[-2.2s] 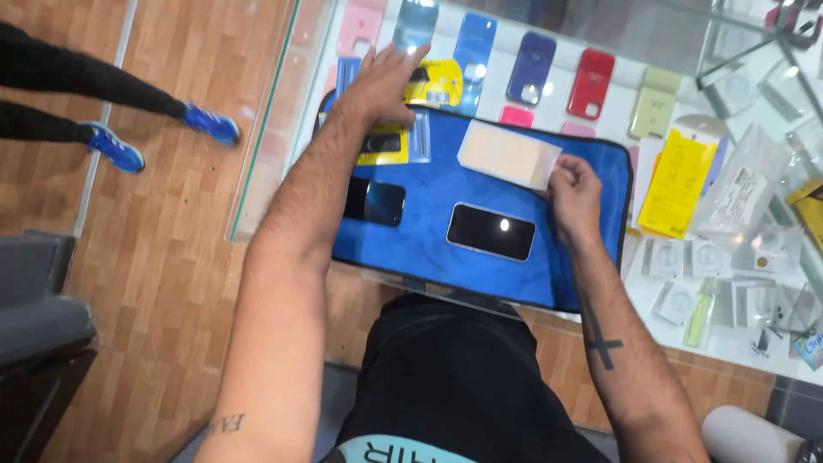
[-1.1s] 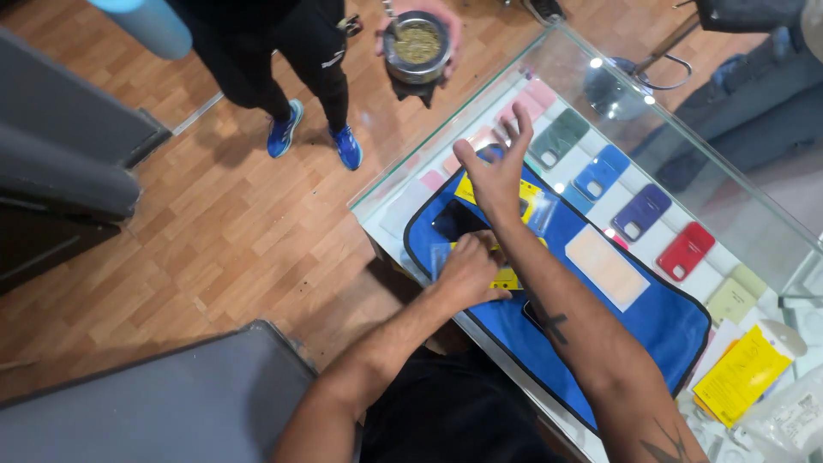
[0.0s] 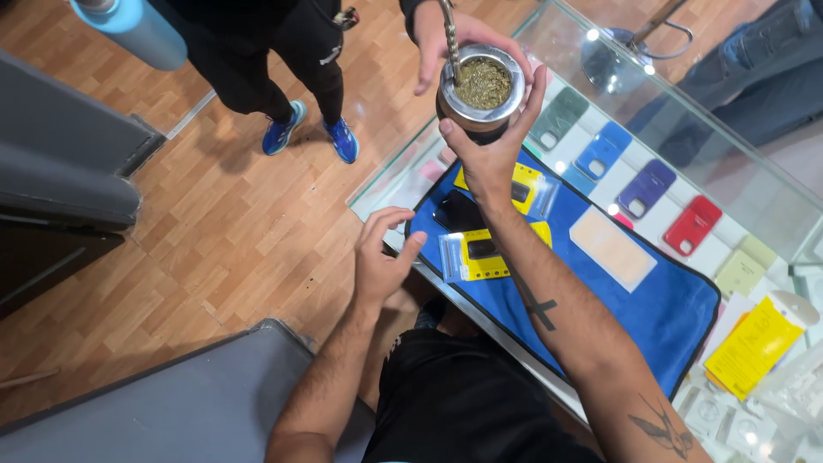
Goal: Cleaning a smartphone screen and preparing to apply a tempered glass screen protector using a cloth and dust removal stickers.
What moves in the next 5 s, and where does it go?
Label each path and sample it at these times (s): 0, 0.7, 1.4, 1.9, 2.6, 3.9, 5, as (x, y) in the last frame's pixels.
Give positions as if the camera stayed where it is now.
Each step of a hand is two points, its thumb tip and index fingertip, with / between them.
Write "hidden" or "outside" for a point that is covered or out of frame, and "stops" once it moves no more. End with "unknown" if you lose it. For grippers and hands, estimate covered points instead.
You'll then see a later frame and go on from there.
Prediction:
mate cup with metal straw: (482, 90) (562, 313) (680, 411) (671, 408) (509, 285) (404, 187) (404, 187)
yellow tempered glass package: (521, 190) (521, 190) (521, 190) (521, 190) (521, 190) (521, 190) (541, 159)
left hand: (418, 230)/(411, 212) (551, 373)/(579, 261) (649, 430)/(647, 356) (633, 397)/(634, 353) (497, 328)/(482, 222) (398, 249)/(361, 210) (538, 178)/(568, 141)
right hand: (446, 126)/(544, 71) (555, 367)/(577, 272) (662, 399)/(641, 345) (663, 386)/(651, 350) (643, 348)/(634, 320) (560, 190)/(559, 195) (581, 227)/(573, 209)

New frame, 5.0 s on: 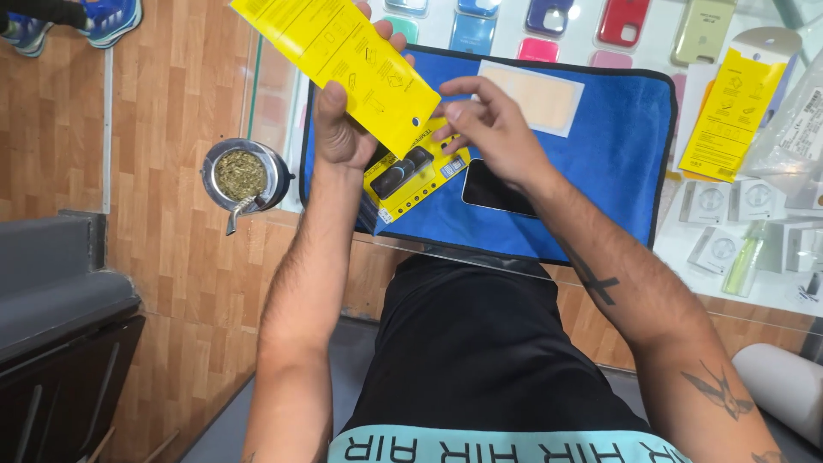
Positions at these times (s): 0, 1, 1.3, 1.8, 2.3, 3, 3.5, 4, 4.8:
yellow tempered glass package with open flap: (409, 180) (422, 165) (430, 187) (432, 217) (450, 165) (433, 137) (372, 62) (360, 106) (360, 106)
yellow tempered glass package: (345, 62) (401, 76) stops
pink and green wipe sachet: hidden hidden hidden hidden hidden (445, 105) (445, 105) (442, 158) (468, 217)
left hand: (341, 95)/(362, 17) (429, 197)/(406, 136) (446, 213)/(399, 151) (457, 227)/(388, 192) (440, 216)/(446, 143) (428, 177)/(425, 117) (392, 105)/(358, 55) (436, 157)/(431, 136) (471, 216)/(474, 213)
right hand: (445, 114)/(435, 92) (452, 140)/(457, 122) (460, 261)/(449, 221) (505, 276)/(482, 268) (524, 162)/(509, 153) (555, 150)/(543, 147) (457, 120)/(463, 107) (443, 172)/(446, 155) (487, 220)/(485, 221)

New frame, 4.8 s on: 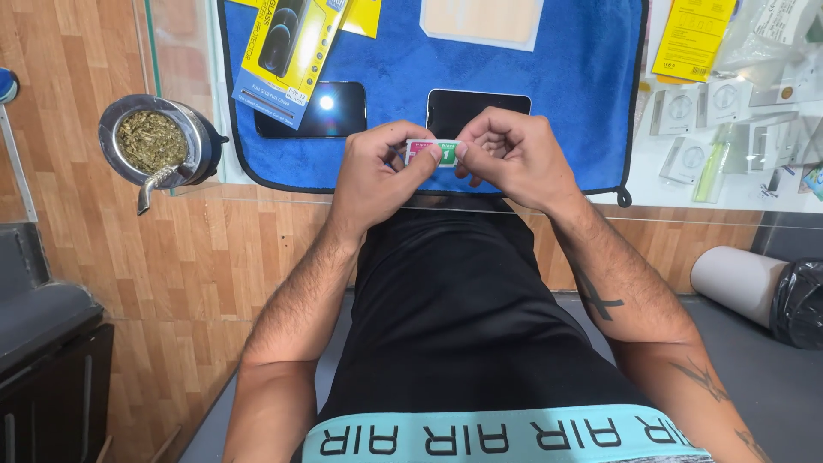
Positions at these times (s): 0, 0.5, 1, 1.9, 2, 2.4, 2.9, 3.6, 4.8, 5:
pink and green wipe sachet: (433, 153) (427, 165) (430, 162) (503, 130) (527, 133) (571, 140) (554, 148) (541, 160) (527, 170) (525, 174)
left hand: (436, 150)/(439, 147) (441, 154)/(446, 161) (441, 149)/(446, 153) (511, 121)/(509, 124) (535, 127)/(532, 131) (584, 144)/(587, 125) (566, 169)/(579, 123) (557, 181)/(569, 134) (544, 167)/(560, 146) (542, 170)/(559, 151)
right hand: (455, 152)/(453, 154) (453, 163)/(453, 166) (449, 153)/(451, 157) (638, 123)/(635, 117) (688, 131)/(681, 123) (738, 138)/(745, 125) (581, 154)/(576, 146) (566, 165)/(552, 161) (545, 176)/(544, 170) (541, 176)/(540, 170)

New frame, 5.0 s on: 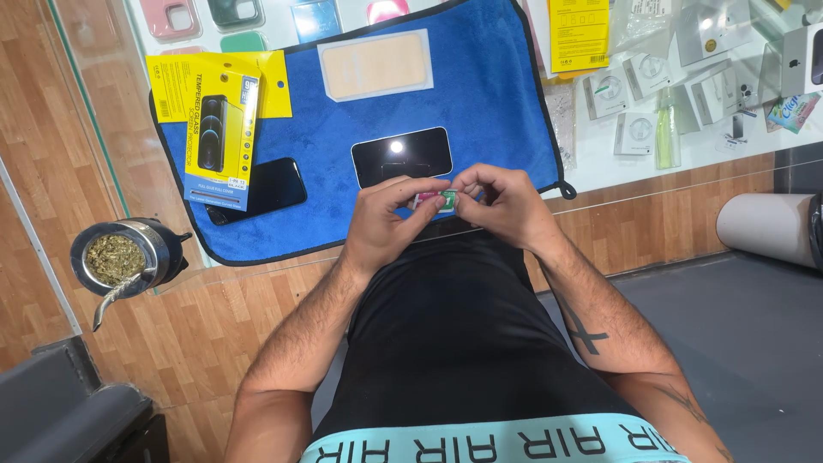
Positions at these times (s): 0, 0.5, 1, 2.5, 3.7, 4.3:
pink and green wipe sachet: (436, 201) (428, 198) (403, 208) (388, 206) (394, 178) (391, 177)
left hand: (443, 196)/(449, 176) (434, 200)/(440, 188) (405, 198)/(405, 177) (395, 198)/(397, 182) (406, 193)/(404, 189) (394, 184)/(396, 188)
right hand: (454, 198)/(451, 193) (448, 204)/(442, 199) (420, 198)/(411, 197) (412, 202)/(406, 203) (414, 190)/(415, 195) (420, 178)/(418, 183)

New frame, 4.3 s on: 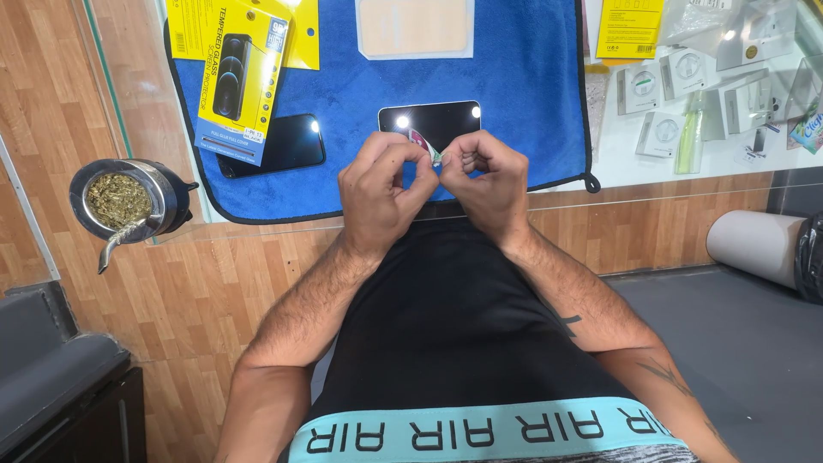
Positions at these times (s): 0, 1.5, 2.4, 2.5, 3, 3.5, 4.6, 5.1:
pink and green wipe sachet: (424, 147) (428, 168) (347, 95) stops
small white cleaning wipe: hidden hidden (441, 148) (435, 144) (424, 171) (435, 164) (421, 153) (420, 169)
left hand: (425, 154)/(427, 159) (433, 177)/(432, 158) (437, 157)/(437, 153) (434, 162)/(432, 156) (412, 174)/(416, 167) (425, 175)/(429, 160) (417, 161)/(416, 155) (417, 169)/(412, 154)
right hand: (449, 152)/(447, 157) (439, 163)/(430, 159) (444, 154)/(445, 151) (442, 160)/(442, 156) (425, 170)/(425, 166) (437, 161)/(434, 164) (434, 155)/(429, 161) (425, 158)/(418, 160)

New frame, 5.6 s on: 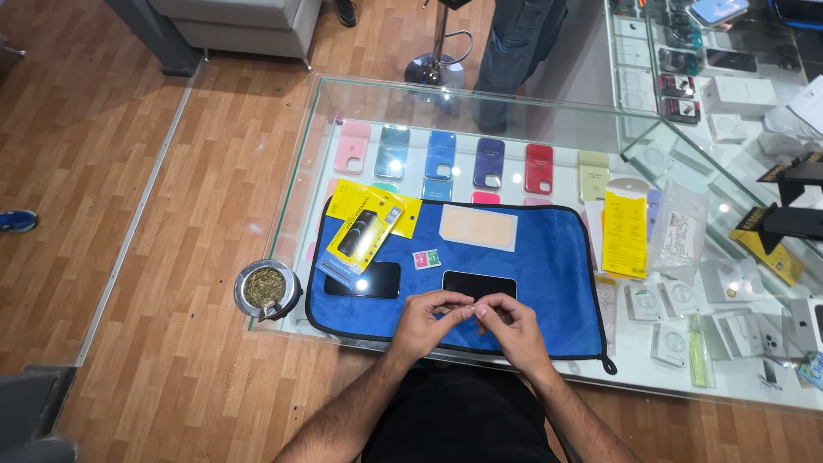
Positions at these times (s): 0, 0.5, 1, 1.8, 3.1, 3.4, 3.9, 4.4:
small white cleaning wipe: (473, 307) (472, 308) (470, 314) (501, 298) (500, 280) (489, 293) stops
left hand: (472, 310)/(473, 297) (465, 306)/(469, 296) (476, 319)/(477, 309) (454, 306)/(464, 259) (482, 283)/(484, 281) (488, 295)/(486, 293) (488, 301)/(483, 298) (467, 282)/(465, 276)
right hand: (480, 307)/(475, 309) (469, 314)/(468, 304) (480, 314)/(475, 314) (508, 292)/(506, 292) (502, 284)/(505, 286) (492, 296)/(489, 292) (493, 301)/(497, 291) (497, 289)/(498, 286)

